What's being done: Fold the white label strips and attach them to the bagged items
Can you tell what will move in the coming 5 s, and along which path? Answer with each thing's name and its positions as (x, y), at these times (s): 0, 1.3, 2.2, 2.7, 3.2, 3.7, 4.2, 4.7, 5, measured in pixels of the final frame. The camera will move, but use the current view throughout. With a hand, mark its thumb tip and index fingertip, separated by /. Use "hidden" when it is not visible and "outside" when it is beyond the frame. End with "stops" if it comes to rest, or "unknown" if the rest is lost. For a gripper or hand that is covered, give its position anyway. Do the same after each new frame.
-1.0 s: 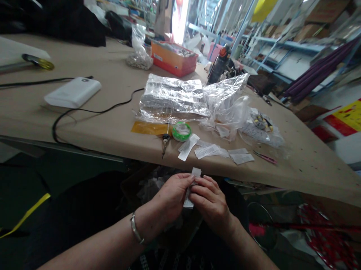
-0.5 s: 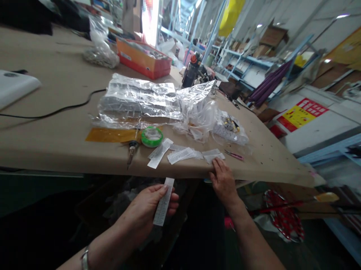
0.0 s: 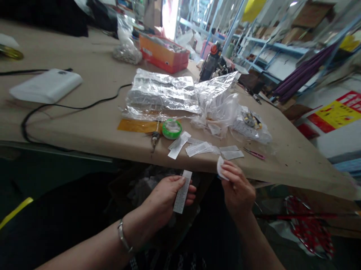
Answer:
white printed label strip: (182, 192) (176, 193) (173, 202) (173, 206) (168, 201) (152, 203) (147, 171) (148, 168) (149, 166)
white printed label strip: (222, 168) (170, 204) hidden hidden hidden hidden hidden hidden hidden
left hand: (188, 180)/(191, 183) (183, 181)/(187, 182) (184, 186)/(186, 194) (186, 193)/(186, 203) (181, 188)/(181, 196) (166, 183)/(166, 193) (144, 167)/(150, 168) (145, 163)/(150, 168) (145, 162)/(151, 167)
right hand: (221, 178)/(218, 173) (181, 201)/(172, 203) (180, 183)/(183, 184) (179, 198)/(176, 193) (179, 188)/(175, 175) (164, 176)/(166, 179) (152, 166)/(152, 170) (152, 163)/(152, 167) (152, 161)/(152, 165)

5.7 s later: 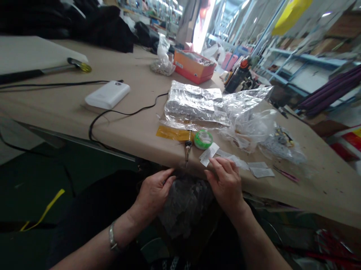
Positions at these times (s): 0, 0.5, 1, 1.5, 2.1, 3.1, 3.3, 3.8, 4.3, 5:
white printed label strip: (209, 154) (209, 169) (206, 195) (212, 195) (215, 196) (213, 199) (208, 197) (206, 196) (209, 209) (213, 219)
white printed label strip: hidden (232, 162) (231, 161) (231, 178) (215, 205) hidden hidden hidden hidden hidden
white printed label strip: (261, 170) (261, 170) (261, 170) (261, 170) (261, 170) (249, 184) (205, 207) (201, 207) hidden hidden
left hand: (176, 179)/(179, 171) (202, 180)/(204, 184) (212, 184)/(213, 184) (216, 184)/(219, 184) (221, 187)/(221, 188) (217, 187)/(219, 188) (215, 187)/(215, 188) (212, 185)/(212, 188) (219, 191)/(222, 199) (222, 208)/(222, 218)
right hand: (208, 172)/(207, 163) (211, 181)/(205, 181) (225, 173)/(223, 162) (230, 185)/(226, 182) (213, 209)/(207, 207) (248, 196)/(246, 191) (209, 209)/(200, 206) (205, 211)/(200, 205) (215, 189)/(218, 193) (223, 215)/(208, 199)

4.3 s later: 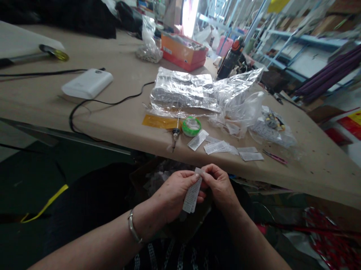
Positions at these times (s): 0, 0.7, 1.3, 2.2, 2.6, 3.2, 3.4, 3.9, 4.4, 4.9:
white printed label strip: (193, 191) (194, 199) (191, 194) (177, 192) (173, 164) (171, 159) (172, 157) (171, 157) hidden hidden
left hand: (203, 174)/(207, 182) (205, 189)/(206, 198) (202, 185)/(202, 195) (188, 177)/(189, 188) (171, 162)/(174, 165) (169, 155)/(172, 160) (169, 154)/(172, 159) (169, 155)/(172, 160) (161, 164)/(165, 160) (172, 172)/(176, 176)
right hand: (201, 173)/(204, 177) (205, 195)/(194, 183) (200, 184)/(197, 169) (187, 170)/(187, 173) (175, 161)/(176, 165) (176, 157)/(175, 160) (175, 156)/(174, 159) (174, 157)/(174, 159) (191, 132)/(190, 127) (196, 157)/(193, 148)

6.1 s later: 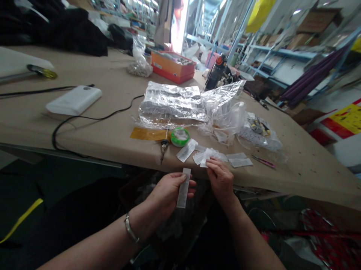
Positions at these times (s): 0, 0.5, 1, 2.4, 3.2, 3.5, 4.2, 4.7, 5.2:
white printed label strip: (183, 188) (188, 190) (187, 194) (183, 196) (180, 200) (183, 209) (177, 207) (170, 207) (160, 195)
white printed label strip: (205, 159) (187, 198) hidden hidden hidden hidden hidden hidden hidden
left hand: (189, 176)/(192, 177) (194, 180)/(197, 180) (196, 181)/(199, 181) (191, 185)/(191, 186) (189, 183)/(192, 187) (192, 190)/(196, 200) (190, 192)/(190, 202) (185, 192)/(185, 197) (171, 186)/(172, 196)
right hand: (209, 168)/(204, 165) (193, 200)/(188, 201) (208, 192)/(208, 176) (188, 206)/(181, 205) (190, 211)/(189, 197) (189, 200)/(184, 184) (185, 195)/(183, 175) (180, 192)/(176, 178) (168, 183)/(170, 186)

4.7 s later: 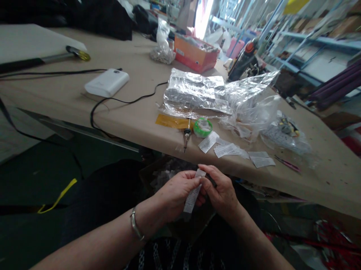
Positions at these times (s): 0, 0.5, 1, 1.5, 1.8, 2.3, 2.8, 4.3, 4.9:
white printed label strip: (193, 192) (185, 180) (183, 161) (183, 158) (184, 156) hidden hidden hidden hidden
white printed label strip: hidden hidden hidden hidden hidden (207, 141) (208, 142) (209, 181) (207, 184)
left hand: (209, 180)/(208, 186) (196, 173)/(196, 182) (182, 158)/(186, 161) (182, 155)/(185, 159) (182, 153)/(185, 158) (179, 160)/(182, 159) (188, 169)/(191, 173) (215, 175)/(219, 176) (213, 175)/(215, 177)
right hand: (203, 180)/(199, 166) (192, 169)/(192, 172) (186, 159)/(186, 161) (188, 156)/(186, 158) (188, 155)/(187, 157) (201, 161)/(200, 163) (211, 155)/(206, 154) (211, 193)/(205, 193) (249, 173)/(261, 158)

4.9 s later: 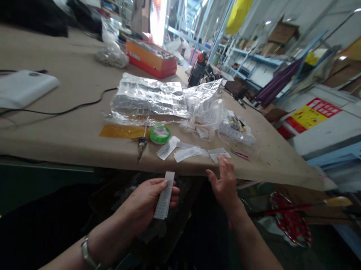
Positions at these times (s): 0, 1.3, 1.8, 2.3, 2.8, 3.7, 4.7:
white printed label strip: (164, 195) (156, 197) (154, 200) (160, 215) (154, 215) (147, 211) (132, 187)
left hand: (173, 184)/(175, 185) (166, 184)/(169, 185) (166, 186)/(170, 187) (172, 198)/(176, 202) (170, 198)/(173, 204) (164, 194)/(165, 201) (144, 184)/(144, 198)
right hand: (208, 172)/(215, 157) (164, 207)/(155, 208) (164, 213)/(159, 203) (170, 204)/(164, 194) (166, 199)/(162, 179) (163, 194)/(158, 181) (140, 181)/(141, 184)

